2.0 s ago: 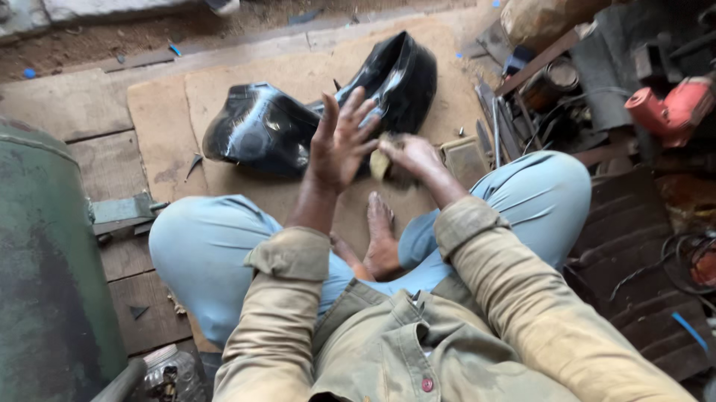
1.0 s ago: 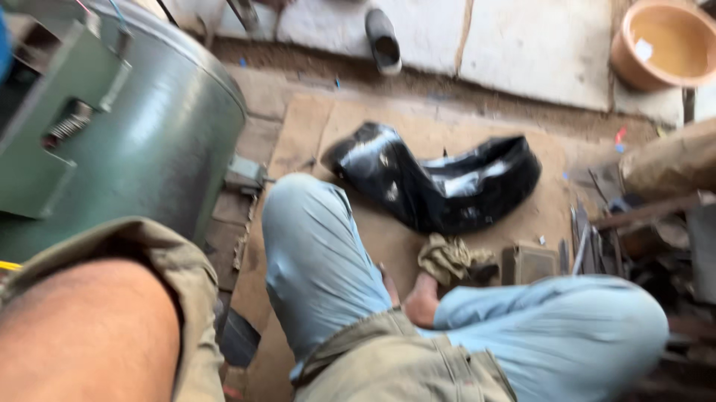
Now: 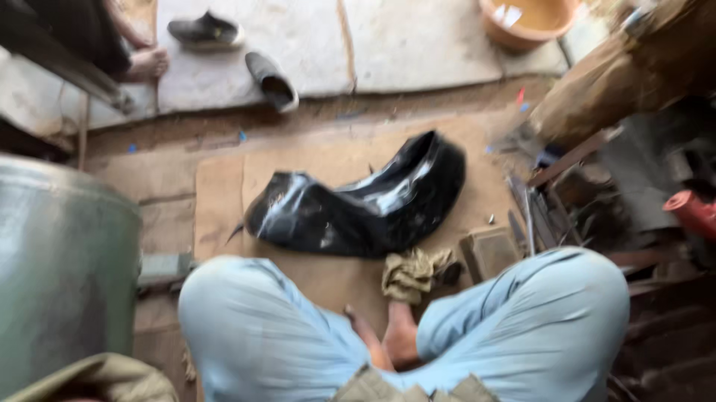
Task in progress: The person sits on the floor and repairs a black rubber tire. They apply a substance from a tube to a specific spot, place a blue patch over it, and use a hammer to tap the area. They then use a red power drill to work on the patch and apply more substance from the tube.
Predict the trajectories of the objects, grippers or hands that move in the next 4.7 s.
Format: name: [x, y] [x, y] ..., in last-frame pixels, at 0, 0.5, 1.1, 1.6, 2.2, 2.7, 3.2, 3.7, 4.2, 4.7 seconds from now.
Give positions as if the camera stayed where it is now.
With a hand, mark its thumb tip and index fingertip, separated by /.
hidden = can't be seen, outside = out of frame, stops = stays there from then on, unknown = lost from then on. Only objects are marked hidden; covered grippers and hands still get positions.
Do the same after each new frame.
black rubber inner tube: [364, 218] [364, 218] [364, 218] [364, 218] [364, 218] [364, 218] [356, 208] [350, 190] [369, 194] [369, 194]
tan hinged repair kit box: [490, 252] [490, 252] [484, 222] [466, 213] [473, 213] stops
red and silver glue tube: hidden hidden hidden hidden [467, 234] [453, 193] [356, 191] [345, 205] [339, 213] [340, 213]
left hand: [284, 156]/[267, 112] [429, 132]/[412, 103] [435, 217]/[414, 196] [427, 217]/[407, 194] [419, 223]/[401, 205] [362, 191]/[348, 193] [248, 236]/[266, 236] [287, 232]/[281, 226] [305, 227]/[303, 224] [309, 229]/[305, 225]
right hand: [412, 191]/[429, 167] [511, 122]/[549, 93] [462, 250]/[507, 219] [460, 236]/[473, 208] [464, 230]/[477, 236] [448, 190]/[455, 192] [367, 182]/[362, 189] [357, 199]/[359, 190] [357, 201]/[352, 202] [354, 202]/[351, 202]

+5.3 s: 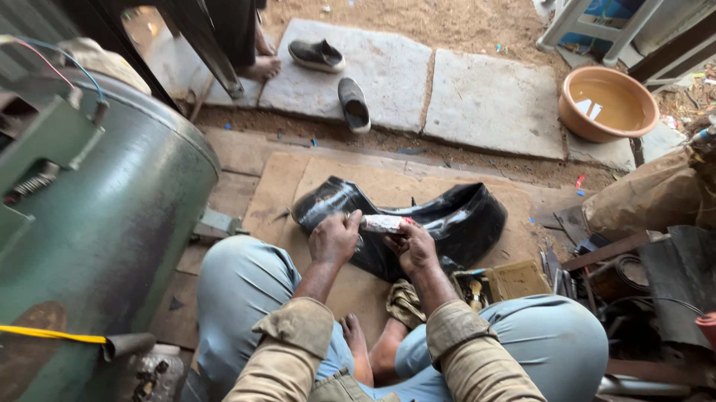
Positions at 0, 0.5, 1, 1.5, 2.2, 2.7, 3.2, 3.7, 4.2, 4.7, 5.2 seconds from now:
black rubber inner tube: [414, 218] [414, 218] [405, 222] [381, 232] [374, 229] [378, 231] [374, 232] [384, 232] [384, 235] [375, 238] [375, 238]
red and silver glue tube: [386, 224] [387, 224] [375, 219] [374, 204] [363, 201] [368, 203] [363, 202] [382, 207] [375, 218] stops
left hand: [359, 214]/[349, 225] [362, 209]/[355, 220] [298, 216]/[311, 225] [321, 210]/[331, 219] [321, 210]/[332, 219] [321, 210]/[332, 220] [323, 210]/[334, 219] [336, 212]/[337, 219] [340, 212]/[342, 225] [345, 216]/[339, 211] [345, 211]/[345, 212]
right hand: [403, 222]/[399, 219] [404, 223]/[399, 220] [391, 217]/[386, 217] [385, 200]/[392, 193] [369, 197]/[379, 188] [374, 199]/[386, 189] [369, 198]/[380, 188] [397, 206]/[397, 204] [387, 215]/[390, 214] stops

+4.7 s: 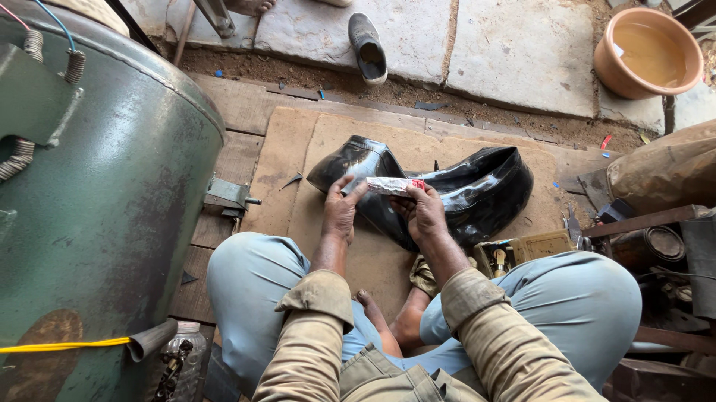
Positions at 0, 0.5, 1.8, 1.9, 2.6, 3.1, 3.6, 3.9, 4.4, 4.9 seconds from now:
black rubber inner tube: [394, 210] [394, 210] [434, 191] [439, 192] [437, 193] [443, 197] [437, 194] stops
red and silver glue tube: [396, 186] [393, 185] [388, 174] [392, 176] [390, 175] [396, 180] [388, 175] stops
left hand: [361, 186]/[354, 181] [361, 180]/[360, 182] [348, 179]/[358, 178] stops
right hand: [411, 184]/[409, 181] [412, 183]/[409, 182] [385, 180]/[389, 174] [385, 181]/[389, 174] [385, 181]/[389, 175] [388, 185]/[392, 178] [383, 180]/[387, 175] stops

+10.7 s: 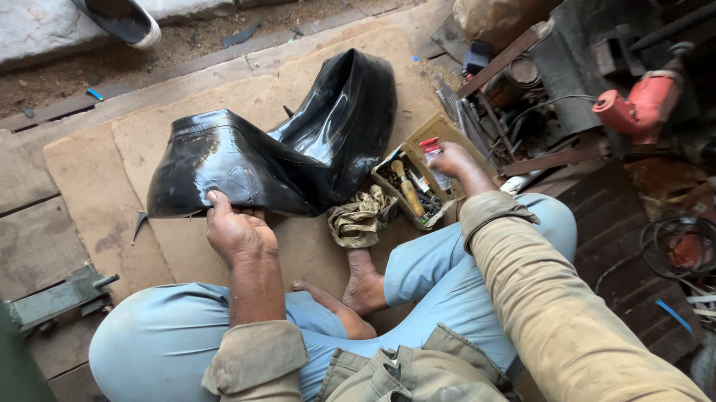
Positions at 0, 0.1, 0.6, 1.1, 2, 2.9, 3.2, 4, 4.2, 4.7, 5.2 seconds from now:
black rubber inner tube: [300, 156] [300, 155] [294, 148] [296, 148] [290, 155] [280, 168] [276, 170] [277, 177] stops
red and silver glue tube: [435, 159] [425, 164] [416, 186] stops
wooden-handled hand tool: [407, 189] [407, 189] [407, 189] [404, 166] [427, 155] [425, 165] stops
small round blue patch: hidden hidden hidden hidden hidden [349, 172] [292, 199] [279, 211] [278, 214] [278, 218] [275, 219]
left hand: [208, 192]/[220, 182] [206, 191]/[218, 181] [201, 189]/[213, 177] [200, 187]/[212, 174] [194, 192]/[206, 182] [198, 200]/[218, 192] [257, 211]/[251, 202] [275, 221]/[235, 203] [274, 222]/[234, 206] [275, 224]/[234, 208] [271, 227]/[235, 208]
right hand: [430, 165]/[437, 153] [423, 173]/[428, 159] [412, 175]/[424, 166] [408, 181]/[415, 178] [431, 165]/[442, 163] [357, 164]/[353, 164] [298, 193]/[291, 186] [282, 208]/[274, 206] [281, 209]/[274, 206] [279, 211]/[273, 207] [277, 214]/[270, 209]

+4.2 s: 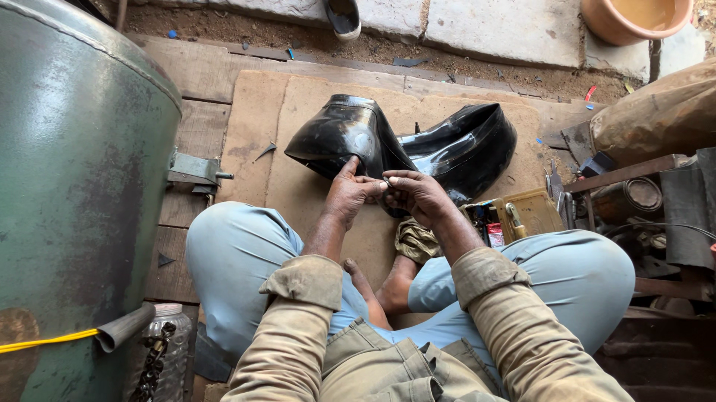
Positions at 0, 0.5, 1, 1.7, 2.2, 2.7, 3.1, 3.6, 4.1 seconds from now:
left hand: [383, 185]/[354, 158] [382, 186]/[353, 159] [376, 188]/[352, 160] [369, 190]/[349, 162] [369, 192]/[349, 161] [368, 189]/[347, 158] [370, 191]/[351, 160] [372, 180]/[348, 160] [377, 187]/[348, 159]
right hand: [393, 179]/[386, 174] [392, 179]/[385, 174] [389, 180]/[382, 175] [382, 181]/[378, 183] [403, 183]/[396, 186] [448, 146]/[445, 145] [388, 181]/[383, 181] [393, 182]/[392, 173] [394, 178]/[387, 179]

